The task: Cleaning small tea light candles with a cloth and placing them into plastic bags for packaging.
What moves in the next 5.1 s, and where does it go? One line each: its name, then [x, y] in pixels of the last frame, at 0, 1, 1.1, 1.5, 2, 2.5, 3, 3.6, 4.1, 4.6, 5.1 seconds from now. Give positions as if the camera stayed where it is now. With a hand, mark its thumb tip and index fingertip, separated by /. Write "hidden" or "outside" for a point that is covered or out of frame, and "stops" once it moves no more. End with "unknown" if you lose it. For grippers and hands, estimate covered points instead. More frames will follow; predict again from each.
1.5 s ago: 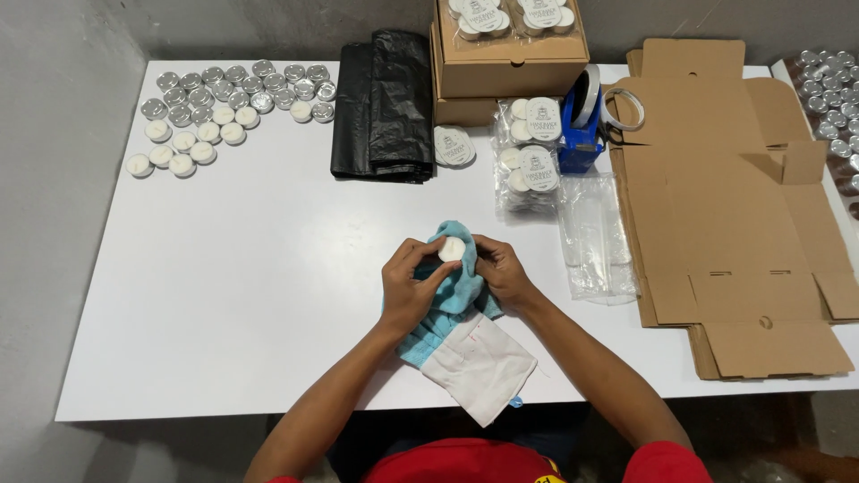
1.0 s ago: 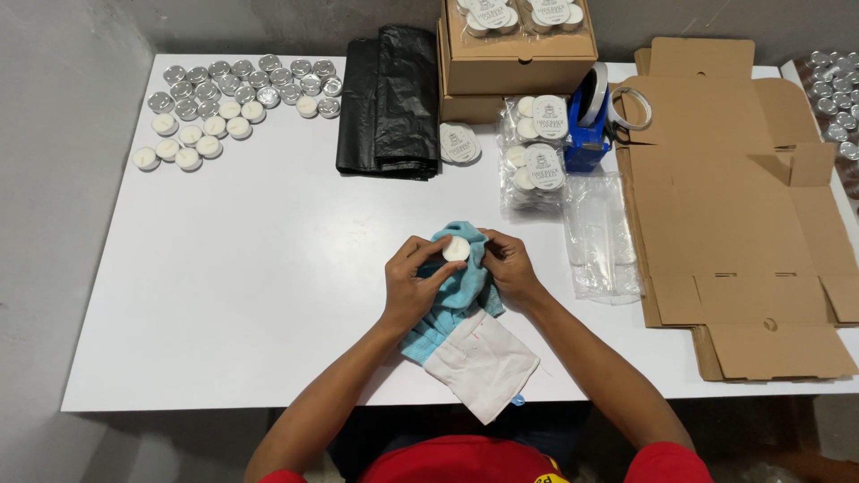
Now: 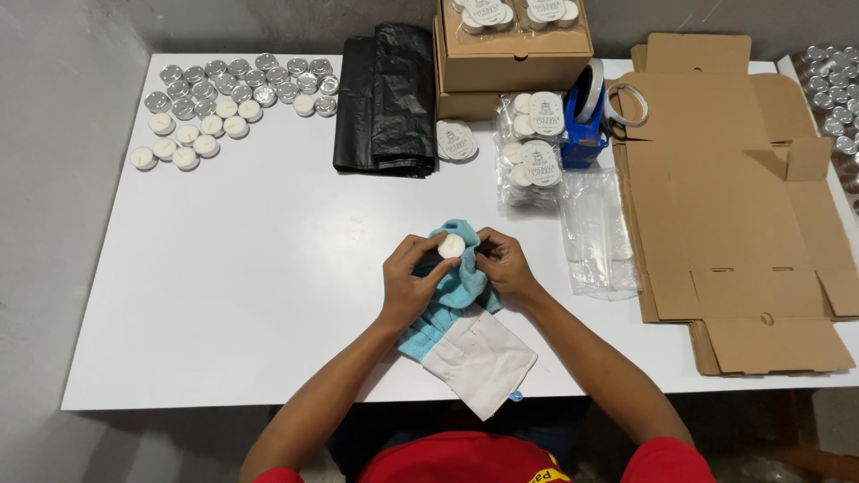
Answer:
right hand: [465, 250]/[464, 251] [468, 245]/[462, 246] [459, 253]/[450, 238] [469, 248]/[465, 249] [464, 249]/[460, 234] [464, 252]/[458, 242] [464, 252]/[453, 236] [467, 248]/[460, 231] [469, 248]/[460, 242] [462, 253]/[453, 241] [472, 250]/[463, 244]

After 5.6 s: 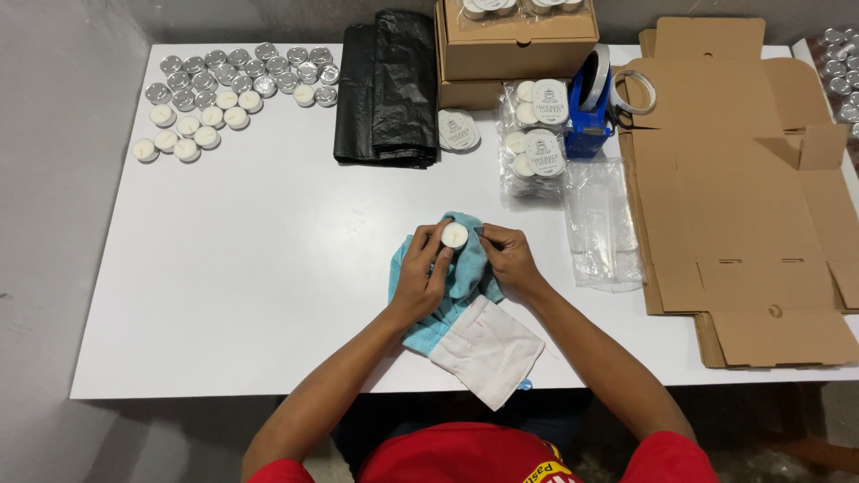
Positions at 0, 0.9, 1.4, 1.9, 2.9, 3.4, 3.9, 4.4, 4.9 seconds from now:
right hand: [474, 236]/[460, 233] [472, 234]/[473, 212] [472, 239]/[469, 237] [464, 248]/[456, 236] [470, 238]/[467, 230] [471, 240]/[468, 237] [462, 245]/[460, 236] [462, 247]/[460, 233] [472, 239]/[469, 237]

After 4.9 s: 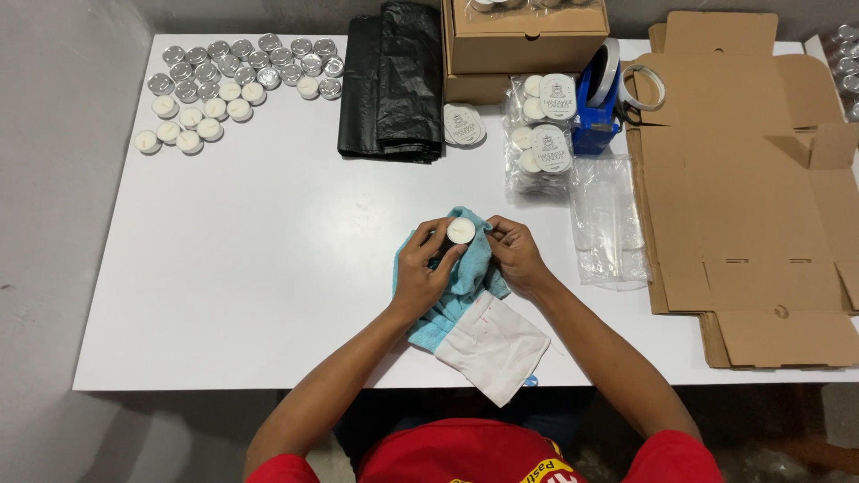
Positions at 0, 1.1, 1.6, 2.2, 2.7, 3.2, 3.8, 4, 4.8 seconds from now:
white tea light candle: [460, 232] [461, 230] [458, 230] [461, 232] [460, 234] [461, 234] [461, 232] [460, 230] [411, 188]
left hand: [462, 245]/[453, 216] [460, 243]/[454, 214] [459, 243]/[452, 214] [460, 245]/[454, 216] [462, 246]/[455, 217] [462, 248]/[456, 217] [462, 245]/[455, 216] [462, 244]/[453, 215] [399, 190]/[367, 167]
right hand: [476, 235]/[473, 233] [467, 239]/[459, 220] [471, 236]/[465, 229] [468, 238]/[465, 229] [477, 237]/[479, 238] [479, 235]/[477, 239] [477, 235]/[479, 236] [474, 233]/[478, 236] [487, 221]/[495, 222]

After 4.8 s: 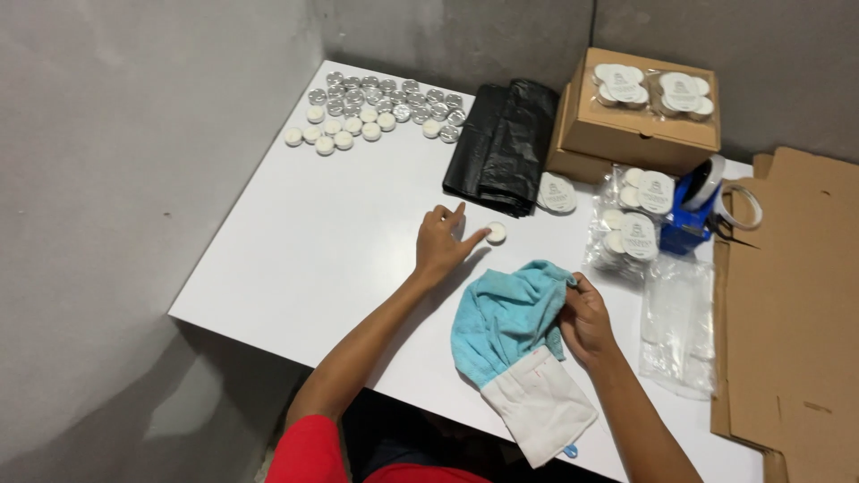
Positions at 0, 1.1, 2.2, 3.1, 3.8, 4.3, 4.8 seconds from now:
white tea light candle: [323, 145] [461, 224] [538, 285] [540, 287] [537, 283] [541, 287] [541, 291]
left hand: [486, 233]/[464, 206] [461, 240]/[453, 211] [535, 295]/[535, 267] [533, 298]/[537, 271] [522, 293]/[521, 256] [531, 297]/[536, 272] [530, 299]/[541, 273]
right hand: [560, 284]/[567, 288] [555, 287]/[554, 278] [547, 295]/[545, 295] [543, 297]/[535, 279] [553, 292]/[544, 274] [541, 301]/[537, 281] [544, 297]/[536, 289]

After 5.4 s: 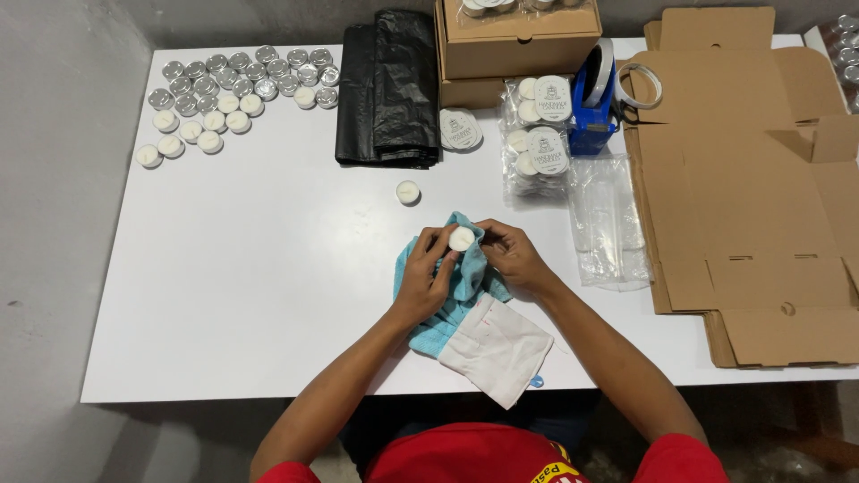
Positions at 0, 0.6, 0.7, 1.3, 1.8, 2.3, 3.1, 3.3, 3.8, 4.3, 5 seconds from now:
white tea light candle: [460, 239] [461, 229] [461, 232] [460, 239] [461, 239] [460, 239] [460, 239] [460, 241] [454, 232] [458, 234] [383, 199]
left hand: [452, 250]/[456, 218] [446, 243]/[445, 217] [449, 244]/[449, 218] [457, 248]/[455, 221] [459, 249]/[458, 220] [456, 249]/[460, 220] [454, 249]/[459, 221] [453, 250]/[458, 221] [445, 246]/[441, 214] [456, 247]/[450, 215] [388, 213]/[369, 195]
right hand: [469, 246]/[461, 238] [477, 236]/[475, 232] [478, 237]/[477, 235] [471, 244]/[464, 239] [467, 248]/[460, 237] [477, 241]/[476, 242] [477, 240]/[475, 244] [471, 246]/[467, 243] [475, 243]/[475, 237] [464, 244]/[454, 228] [478, 233]/[483, 238]

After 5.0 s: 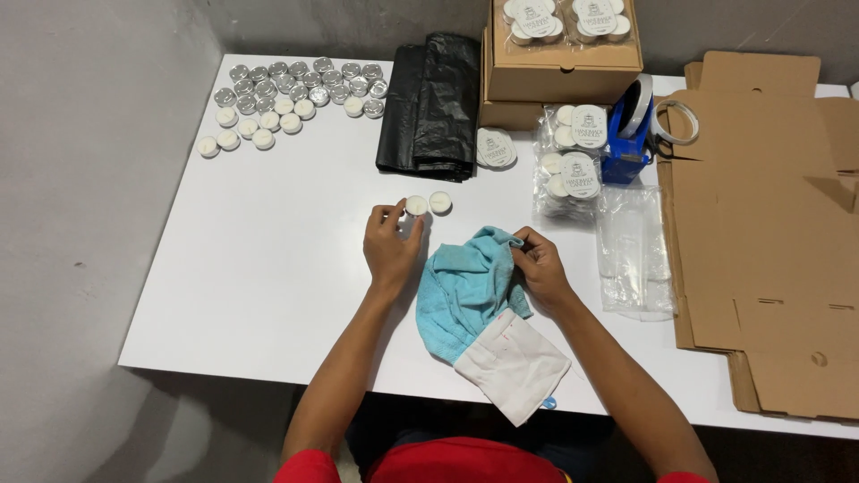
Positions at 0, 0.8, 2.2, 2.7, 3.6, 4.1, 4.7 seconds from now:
white tea light candle: [263, 138] [263, 138] [494, 232] [488, 245] [493, 257] stops
left hand: [419, 219]/[404, 201] [412, 203]/[387, 189] [494, 246]/[486, 218] [487, 257]/[483, 230] [490, 267]/[492, 240] [490, 259]/[484, 233] [490, 263]/[487, 235]
right hand: [504, 247]/[509, 253] [504, 250]/[509, 256] [512, 248]/[503, 230] [504, 250]/[501, 252] [507, 256]/[503, 260] [510, 254]/[510, 252] [500, 259]/[492, 251]

